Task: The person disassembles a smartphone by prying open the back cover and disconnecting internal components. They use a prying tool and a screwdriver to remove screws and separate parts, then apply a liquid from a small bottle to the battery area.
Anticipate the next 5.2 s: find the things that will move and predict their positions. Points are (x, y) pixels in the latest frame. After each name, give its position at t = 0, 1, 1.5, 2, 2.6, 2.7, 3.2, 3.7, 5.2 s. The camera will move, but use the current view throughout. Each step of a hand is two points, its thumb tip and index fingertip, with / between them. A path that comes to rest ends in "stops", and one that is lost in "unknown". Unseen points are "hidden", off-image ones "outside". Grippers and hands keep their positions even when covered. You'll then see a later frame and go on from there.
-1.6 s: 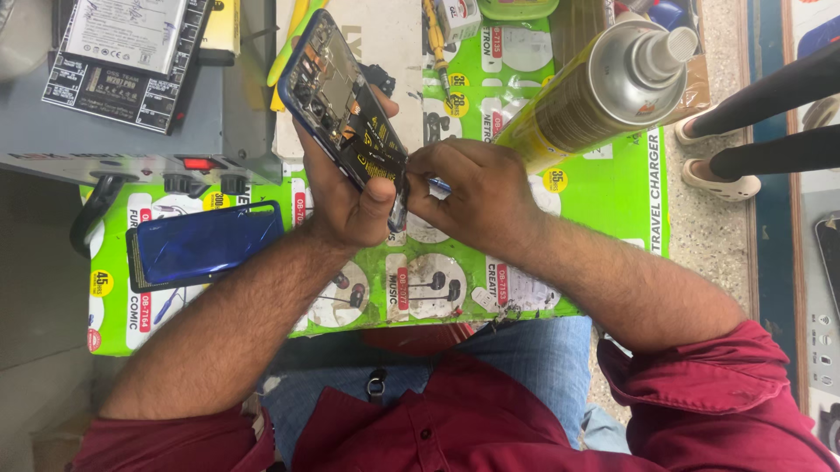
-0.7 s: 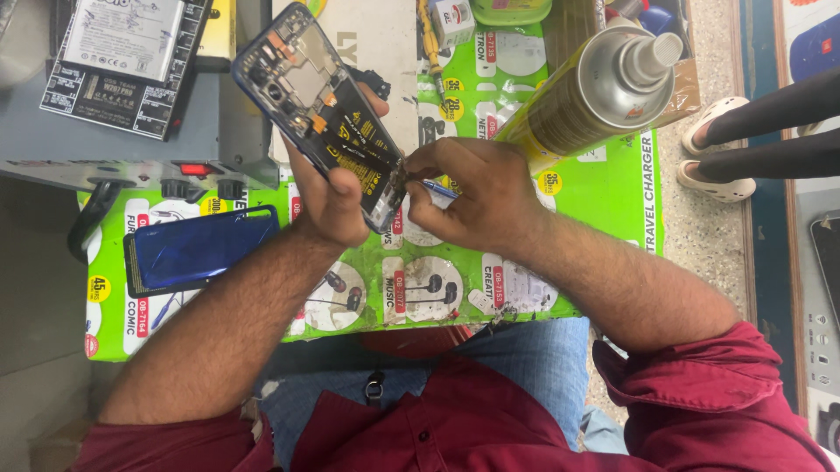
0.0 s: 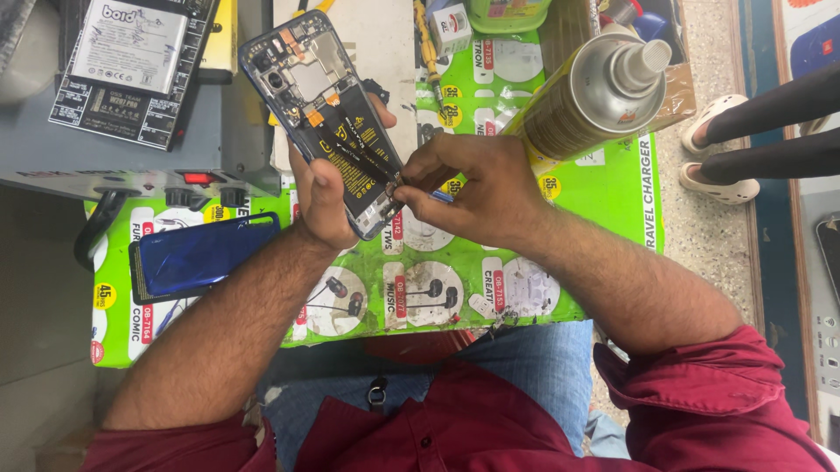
left hand: (319, 181)/(371, 116) (309, 145)/(372, 113) (319, 146)/(367, 108) (328, 154)/(366, 102) (255, 137)/(363, 99) (254, 138)/(364, 104) (259, 148)/(369, 104) (271, 150)/(373, 106) (288, 155)/(386, 124)
right hand: (404, 196)/(415, 174) (400, 196)/(404, 184) (402, 196)/(410, 184) (413, 181)/(419, 183) (423, 178)/(431, 170) (423, 175)/(431, 167) (432, 169)/(430, 165) (402, 209)/(390, 208) (415, 207)/(394, 201)

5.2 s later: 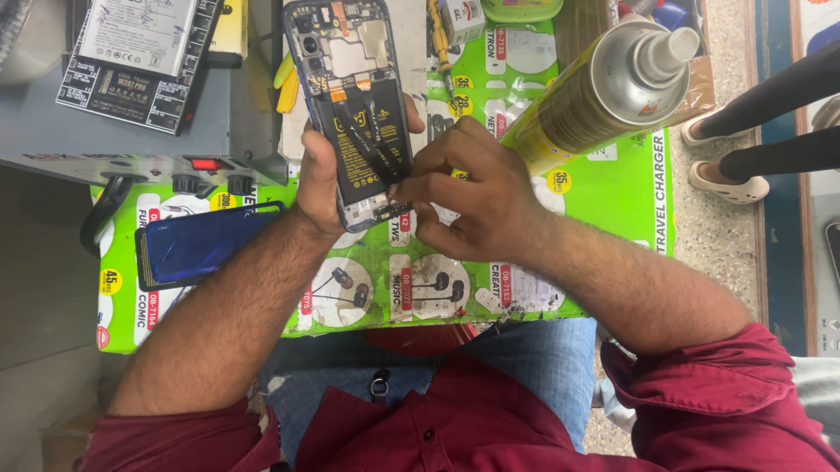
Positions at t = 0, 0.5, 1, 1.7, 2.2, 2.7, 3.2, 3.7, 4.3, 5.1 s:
opened smartphone with exposed battery: (350, 111) (350, 111) (347, 110) (343, 110) (339, 101) (356, 110) (359, 110) (335, 97) (340, 102) (343, 103)
left hand: (299, 143)/(398, 114) (307, 154)/(399, 114) (309, 155)/(396, 112) (295, 136)/(393, 105) (285, 117)/(387, 99) (325, 145)/(397, 103) (334, 143)/(393, 95) (275, 103)/(373, 79) (283, 111)/(382, 96) (282, 108)/(385, 93)
right hand: (425, 200)/(404, 194) (414, 205)/(416, 181) (430, 195)/(419, 187) (425, 188)/(421, 175) (422, 183)/(415, 157) (422, 187)/(420, 180) (419, 193)/(419, 183) (431, 173)/(443, 163) (424, 182)/(432, 163) (429, 170)/(436, 154)

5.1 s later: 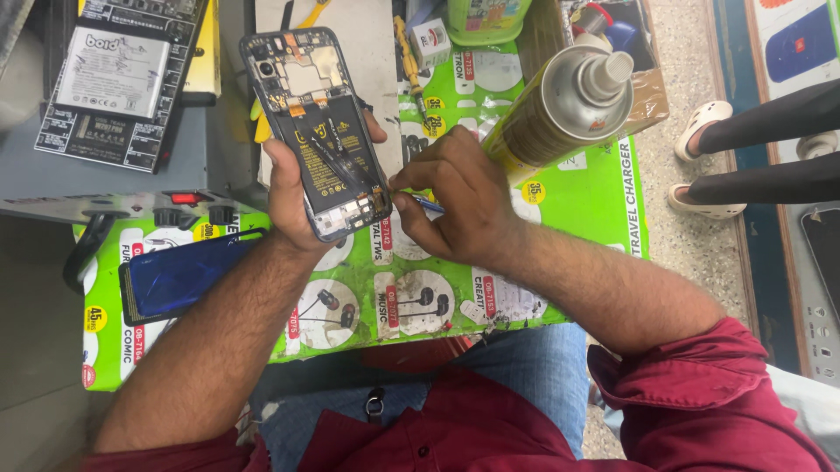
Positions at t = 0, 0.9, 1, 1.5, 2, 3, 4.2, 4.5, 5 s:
opened smartphone with exposed battery: (316, 134) (312, 113) (315, 110) (312, 105) (305, 102) stops
left hand: (257, 142)/(357, 121) (349, 145)/(334, 85) (357, 147)/(329, 72) (372, 145)/(318, 84) (367, 139)/(306, 78) (368, 140)/(301, 81) (366, 140)/(297, 78) (369, 142)/(299, 82) (367, 139)/(292, 78)
right hand: (401, 191)/(404, 177) (388, 212)/(402, 169) (378, 211)/(400, 157) (381, 198)/(399, 158) (388, 190)/(394, 156) (386, 192)/(393, 158) (385, 196)/(391, 162) (386, 195)/(390, 161) (387, 193)/(387, 156)

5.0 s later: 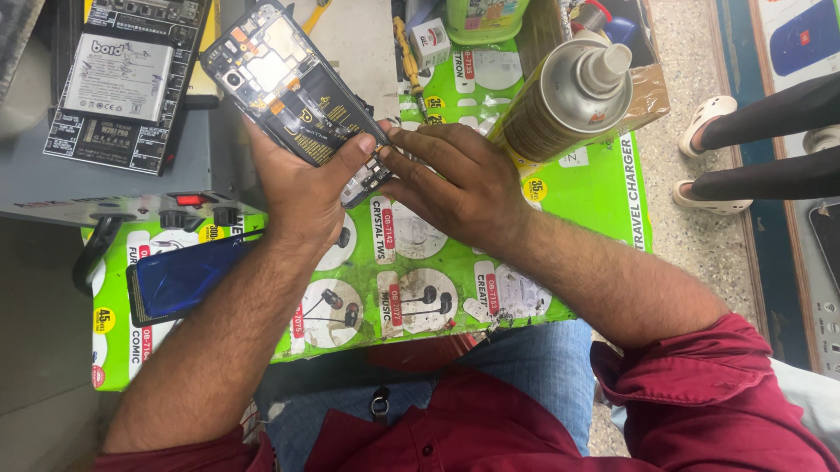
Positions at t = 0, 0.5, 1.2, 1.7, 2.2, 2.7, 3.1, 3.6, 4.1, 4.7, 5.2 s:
opened smartphone with exposed battery: (298, 102) (295, 102) (297, 102) (293, 102) (292, 99) (300, 107) (305, 111) (306, 119) (298, 119) (311, 130) (301, 128)
left hand: (363, 137)/(288, 78) (363, 138)/(281, 79) (362, 137)/(284, 79) (355, 130)/(280, 76) (352, 134)/(273, 73) (355, 140)/(287, 77) (329, 135)/(285, 67) (332, 176)/(260, 85) (313, 177)/(262, 86) (330, 200)/(244, 93) (313, 197)/(250, 93)
right hand: (384, 190)/(383, 153) (384, 192)/(380, 151) (385, 191)/(380, 151) (383, 194)/(381, 157) (391, 186)/(409, 147) (399, 164)/(402, 162) (400, 178)/(397, 170) (388, 180)/(396, 171) (393, 182)/(405, 170) (392, 179)/(397, 171) (386, 179)/(394, 168)

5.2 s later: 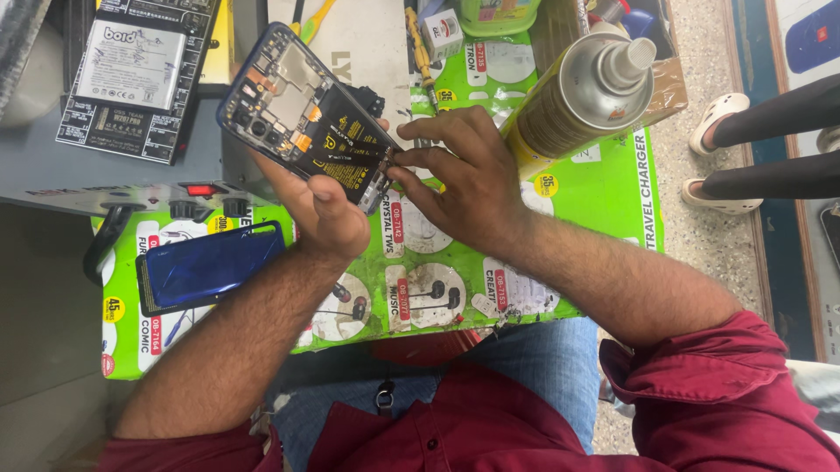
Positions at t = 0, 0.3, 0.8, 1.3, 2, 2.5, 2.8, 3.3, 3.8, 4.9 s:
opened smartphone with exposed battery: (311, 119) (316, 122) (306, 115) (303, 124) (316, 137) (306, 134) (318, 145) (356, 200) (300, 141) (260, 107)
small blue screwdriver: (436, 194) (436, 194) (436, 194) (436, 194) (436, 194) (436, 194) (436, 194) hidden hidden (414, 164)
left hand: (323, 189)/(260, 82) (328, 193)/(267, 88) (307, 179)/(263, 89) (304, 191)/(222, 95) (326, 214)/(300, 104) (310, 202)/(302, 103) (335, 224)/(325, 117) (389, 271)/(349, 140) (308, 219)/(322, 112) (219, 156)/(298, 87)
right hand: (395, 173)/(404, 161) (403, 173)/(409, 165) (399, 177)/(413, 154) (402, 172)/(406, 159) (402, 180)/(410, 171) (400, 180)/(406, 163) (397, 181)/(406, 168) (410, 182)/(417, 170) (410, 173)/(425, 151) (429, 182)/(421, 164)

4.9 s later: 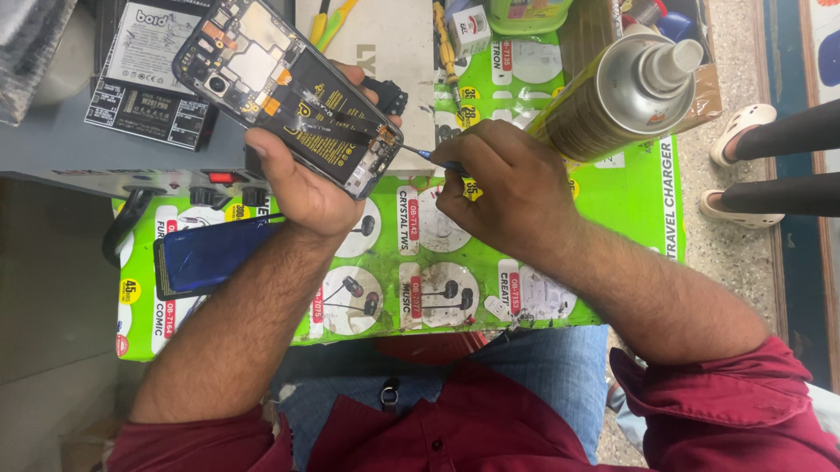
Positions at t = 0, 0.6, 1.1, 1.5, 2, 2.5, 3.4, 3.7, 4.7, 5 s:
opened smartphone with exposed battery: (289, 94) (304, 99) (301, 99) (335, 107) (336, 111) (339, 111) (330, 108) (332, 109) (341, 111) (339, 111)
small blue screwdriver: (438, 160) (438, 146) (446, 132) (447, 173) (452, 174) (446, 184) (467, 173) (470, 168) (477, 158) (470, 176)
left hand: (247, 142)/(327, 77) (240, 140)/(335, 84) (241, 143)/(338, 80) (312, 162)/(372, 96) (304, 169)/(372, 98) (322, 185)/(374, 97) (251, 141)/(372, 95) (255, 140)/(377, 96) (266, 123)/(381, 100) (263, 116)/(381, 100)
right hand: (452, 179)/(446, 160) (445, 162)/(443, 142) (462, 148)/(449, 120) (421, 177)/(432, 161) (431, 169)/(443, 160) (422, 170)/(437, 155) (433, 164)/(441, 156) (433, 161)/(439, 152) (427, 166)/(437, 152) (424, 168)/(424, 156)

